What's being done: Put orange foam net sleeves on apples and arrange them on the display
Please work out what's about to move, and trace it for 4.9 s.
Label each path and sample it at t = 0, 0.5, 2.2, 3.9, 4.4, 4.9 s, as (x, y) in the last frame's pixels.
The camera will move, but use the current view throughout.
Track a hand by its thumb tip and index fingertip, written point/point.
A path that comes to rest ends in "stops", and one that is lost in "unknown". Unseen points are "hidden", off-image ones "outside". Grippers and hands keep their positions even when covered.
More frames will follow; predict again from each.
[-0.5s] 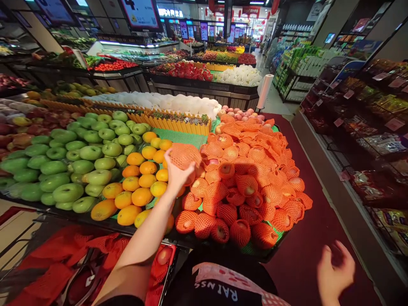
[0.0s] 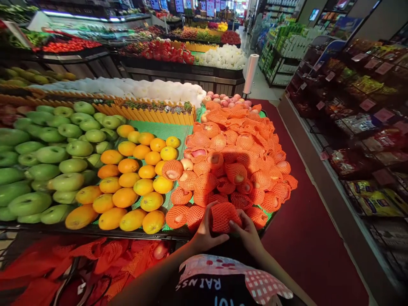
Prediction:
apple in orange foam net: (224, 218) (213, 207) hidden hidden hidden hidden
orange foam net sleeve: hidden hidden (290, 169) (329, 172) (358, 250) outside
left hand: (225, 233)/(212, 200) (213, 212)/(207, 192) (296, 194)/(292, 188) (328, 186)/(319, 176) (339, 260)/(318, 233) outside
right hand: (229, 221)/(232, 219) (228, 217)/(230, 209) unknown

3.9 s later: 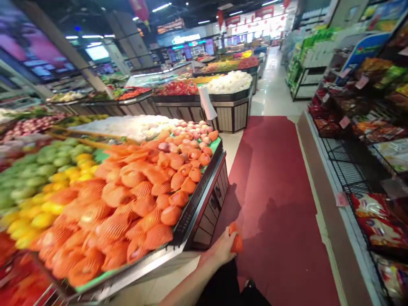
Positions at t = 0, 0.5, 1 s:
orange foam net sleeve: (235, 238) outside outside
left hand: (235, 261)/(238, 238) outside outside

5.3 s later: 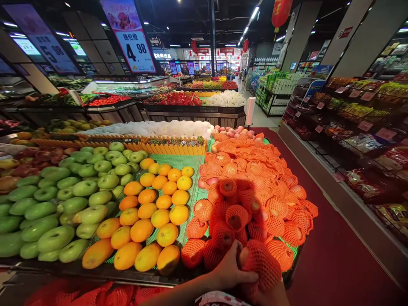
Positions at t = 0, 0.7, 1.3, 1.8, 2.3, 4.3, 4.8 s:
apple in orange foam net: (259, 264) (248, 263) (255, 276) (201, 209) (202, 193) (197, 192) (197, 192)
orange foam net sleeve: hidden hidden hidden hidden hidden (209, 249) (259, 261)

